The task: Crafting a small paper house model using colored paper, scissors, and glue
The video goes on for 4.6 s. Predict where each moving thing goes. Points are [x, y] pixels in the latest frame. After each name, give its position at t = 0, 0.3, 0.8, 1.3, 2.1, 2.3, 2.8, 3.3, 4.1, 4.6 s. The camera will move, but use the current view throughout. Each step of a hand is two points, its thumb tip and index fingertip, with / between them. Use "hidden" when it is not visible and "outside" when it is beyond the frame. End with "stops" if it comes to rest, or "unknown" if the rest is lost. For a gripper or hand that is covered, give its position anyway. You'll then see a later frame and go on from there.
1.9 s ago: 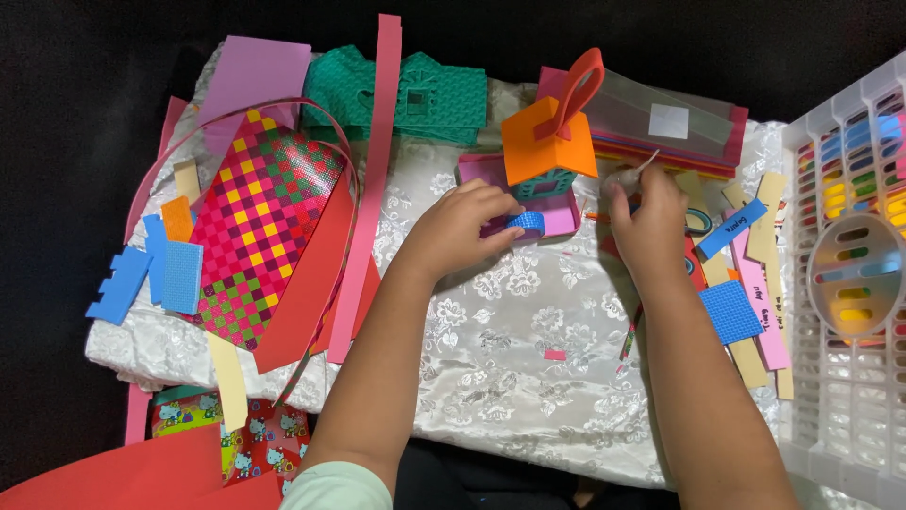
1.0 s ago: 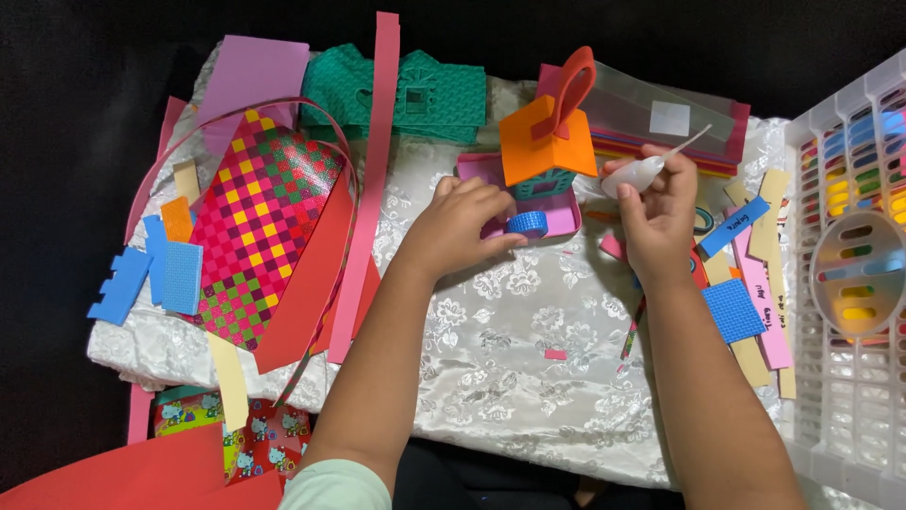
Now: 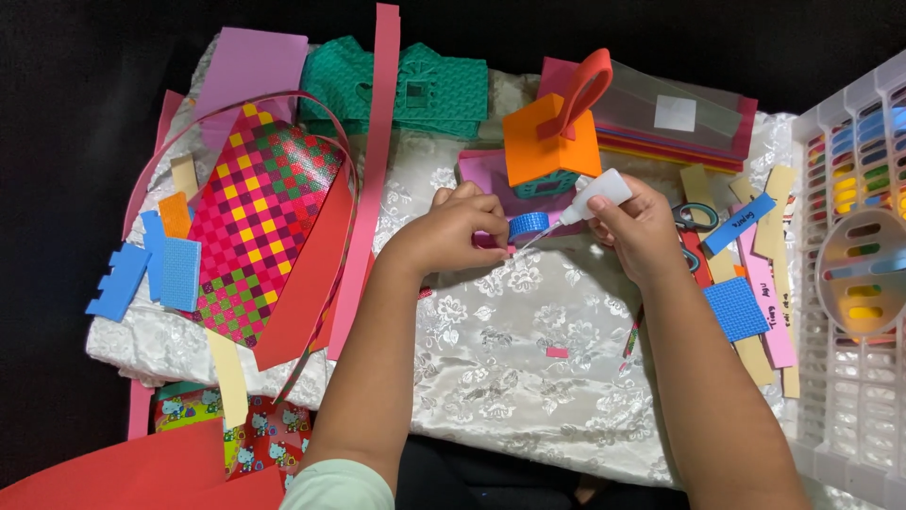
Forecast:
white glue bottle with thin nozzle: [597, 197] [595, 198] [591, 204] [594, 204] [636, 185] [639, 184] [642, 179] [637, 179] [633, 182] [669, 172]
left hand: [504, 259]/[501, 252] [505, 259]/[500, 253] [504, 258]/[499, 255] [504, 258]/[500, 253] [511, 251]/[498, 244] [510, 246]/[499, 242] [504, 241]/[502, 228] [505, 241]/[511, 217] stops
right hand: [590, 196]/[592, 198] [584, 200]/[589, 200] [577, 208]/[585, 209] [580, 209]/[584, 209] [631, 186]/[618, 181] [637, 184]/[620, 179] [636, 174]/[626, 175] [626, 177]/[630, 174] [622, 181]/[630, 177] [674, 168]/[676, 164]

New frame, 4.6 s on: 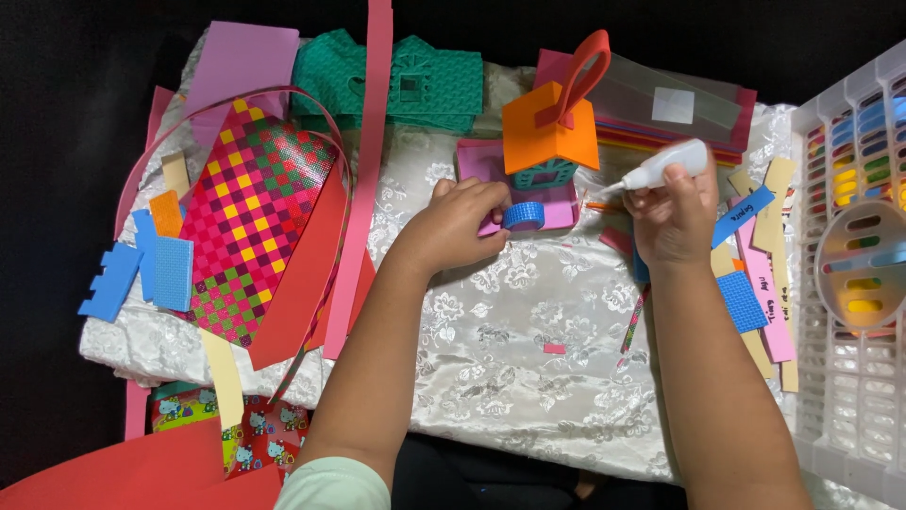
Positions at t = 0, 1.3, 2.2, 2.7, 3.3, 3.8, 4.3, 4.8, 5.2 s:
white glue bottle with thin nozzle: [667, 166] [621, 164] stops
right hand: [672, 162]/[674, 157] [530, 249]/[534, 198] [540, 234]/[538, 205] [538, 233]/[536, 204] [539, 235]/[540, 208] [540, 233]/[542, 209] [535, 235]/[529, 209] [535, 232]/[526, 208] [542, 220]/[533, 207]

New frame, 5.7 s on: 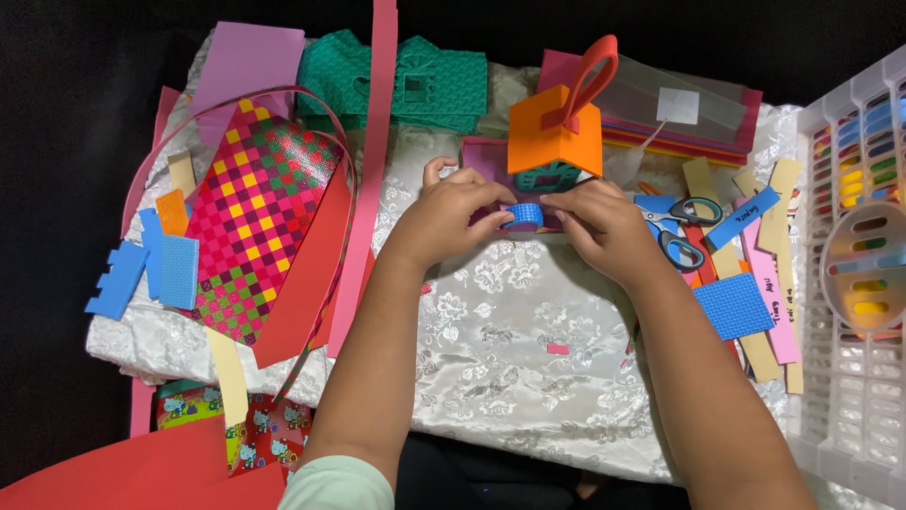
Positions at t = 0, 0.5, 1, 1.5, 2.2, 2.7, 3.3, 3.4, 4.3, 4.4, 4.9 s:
paper house model with orange roof and pink base: [545, 170] [542, 171] [544, 165] [559, 161] [572, 131] [560, 135] [528, 186] [528, 189] [526, 206] [517, 206] [518, 206]
left hand: [507, 218]/[509, 199] [482, 165]/[462, 164] [478, 177]/[460, 191] [475, 165]/[461, 134] [478, 164]/[466, 119] [468, 162]/[463, 127] [460, 155]/[453, 158] [457, 155]/[447, 171] [455, 148]/[450, 168] stops
right hand: [558, 211]/[543, 199] [597, 190]/[586, 182] [583, 199]/[590, 217] [600, 191]/[603, 182] [616, 173]/[624, 157] [605, 179]/[609, 158] [572, 203]/[568, 201] [575, 206]/[569, 200] [579, 208]/[581, 212] [572, 213]/[569, 207] [683, 164]/[694, 110]

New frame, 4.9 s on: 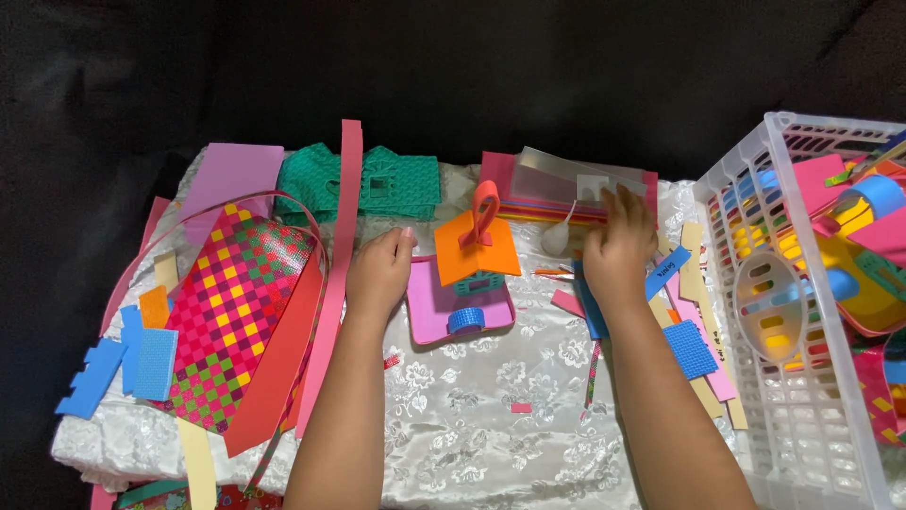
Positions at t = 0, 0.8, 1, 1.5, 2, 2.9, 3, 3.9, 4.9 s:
white glue bottle with thin nozzle: [555, 239] [555, 239] [555, 239] [555, 239] [555, 239] [555, 239] [555, 239] [576, 231] [575, 231]
paper house model with orange roof and pink base: [471, 278] [471, 278] [471, 278] [471, 278] [472, 277] [469, 261] [474, 259] [488, 258] [484, 245]
left hand: [409, 232]/[413, 250] [409, 232]/[413, 249] [409, 231]/[413, 248] [409, 232]/[412, 247] [441, 264]/[437, 252] [420, 237]/[421, 241] [417, 234]/[420, 237] [431, 237]/[435, 233] [402, 235]/[415, 214]
right hand: [602, 233]/[603, 191] [604, 234]/[626, 191] [606, 233]/[627, 190] [606, 233]/[626, 192] [606, 225]/[622, 188] [573, 245]/[584, 235] [561, 250]/[572, 239] [570, 243]/[589, 231] [554, 267]/[524, 245]

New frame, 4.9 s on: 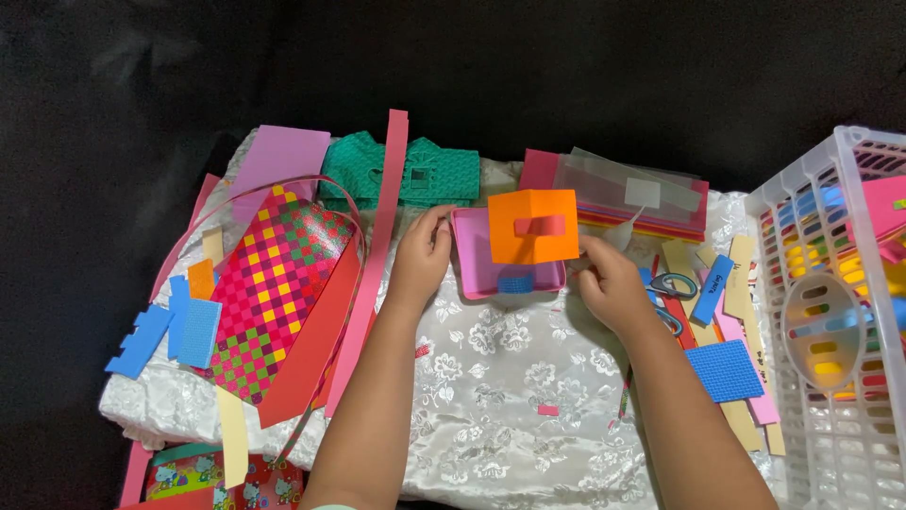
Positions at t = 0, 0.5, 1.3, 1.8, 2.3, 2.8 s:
paper house model with orange roof and pink base: [522, 244] [526, 245] [518, 259] [510, 282] [509, 299] [514, 297]
left hand: [442, 227]/[456, 207] [441, 222]/[454, 194] [449, 222]/[459, 223] [447, 225]/[467, 242] [441, 221]/[481, 220] [512, 314]/[496, 213]
right hand: [592, 272]/[563, 247] [592, 272]/[562, 233] [597, 259]/[584, 250] [573, 280]/[555, 236] [576, 274]/[549, 242] [626, 245]/[649, 225]

